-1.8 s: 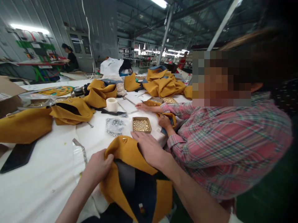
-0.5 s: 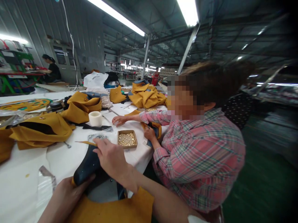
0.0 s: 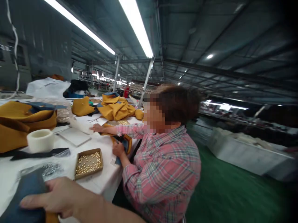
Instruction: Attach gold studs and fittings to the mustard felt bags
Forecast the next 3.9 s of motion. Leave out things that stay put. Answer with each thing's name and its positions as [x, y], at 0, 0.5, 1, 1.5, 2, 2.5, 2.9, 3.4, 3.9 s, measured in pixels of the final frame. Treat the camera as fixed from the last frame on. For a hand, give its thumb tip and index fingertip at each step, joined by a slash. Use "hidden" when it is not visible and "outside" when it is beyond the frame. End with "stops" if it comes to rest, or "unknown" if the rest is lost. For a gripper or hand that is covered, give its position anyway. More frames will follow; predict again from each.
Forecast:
mustard felt bag with blue lining: [28, 198] outside outside outside outside outside outside outside outside
right hand: [23, 203]/[39, 197] [29, 219]/[33, 213] [57, 167]/[62, 164] [54, 159]/[56, 160] outside outside outside outside [44, 222]/outside

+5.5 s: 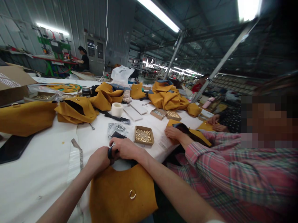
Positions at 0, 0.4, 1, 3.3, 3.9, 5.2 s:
mustard felt bag with blue lining: [122, 187] [123, 187] [126, 191] [144, 175] [146, 172] [148, 174]
left hand: [113, 160]/[110, 159] [114, 156]/[111, 156] [116, 160]/[112, 163] [117, 137]/[115, 143] [118, 130]/[118, 131] [142, 138]/[141, 139]
right hand: [117, 154]/[115, 157] [115, 157]/[110, 150] [120, 161]/[118, 158] [151, 167]/[147, 160] [149, 167]/[145, 161] [150, 170]/[146, 164]

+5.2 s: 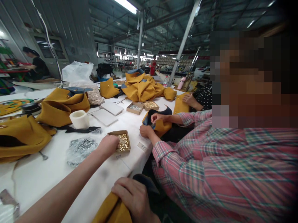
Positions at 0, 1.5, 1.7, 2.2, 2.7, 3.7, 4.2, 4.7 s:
mustard felt bag with blue lining: [114, 211] outside outside outside outside hidden hidden outside
right hand: [115, 203]/[113, 192] outside outside outside outside unknown

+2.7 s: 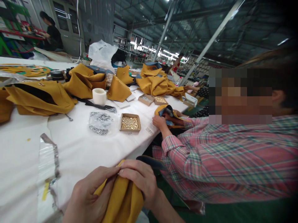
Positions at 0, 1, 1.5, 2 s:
mustard felt bag with blue lining: [122, 198] hidden hidden [115, 207]

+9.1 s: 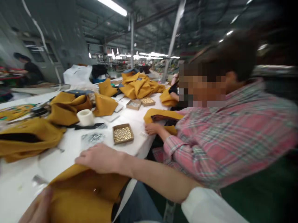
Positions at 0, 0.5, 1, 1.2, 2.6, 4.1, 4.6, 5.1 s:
mustard felt bag with blue lining: [86, 195] [104, 192] [103, 182] [101, 186] [88, 201] [82, 210] outside [99, 215]
right hand: [88, 164]/[81, 166] [71, 152]/[93, 153] [80, 168]/[104, 154] [89, 171]/[106, 154] [88, 190]/[72, 187] [85, 139]/[82, 141] [92, 194]/[92, 198] [90, 195]/[92, 199]

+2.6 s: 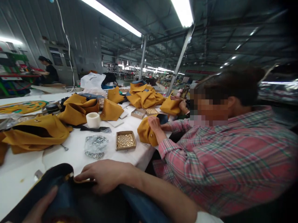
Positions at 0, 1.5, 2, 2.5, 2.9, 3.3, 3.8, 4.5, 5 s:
mustard felt bag with blue lining: [88, 203] [83, 212] outside [96, 222] [96, 222] [101, 220] [99, 219] [96, 221] [96, 213]
right hand: [91, 191]/[75, 186] [95, 140]/[92, 142] [91, 198]/[91, 202] [90, 199]/[90, 204] [89, 200]/[89, 203] [91, 200]/[92, 204] [95, 196]/[90, 206] [73, 190]/[66, 191] [83, 192]/[79, 193]

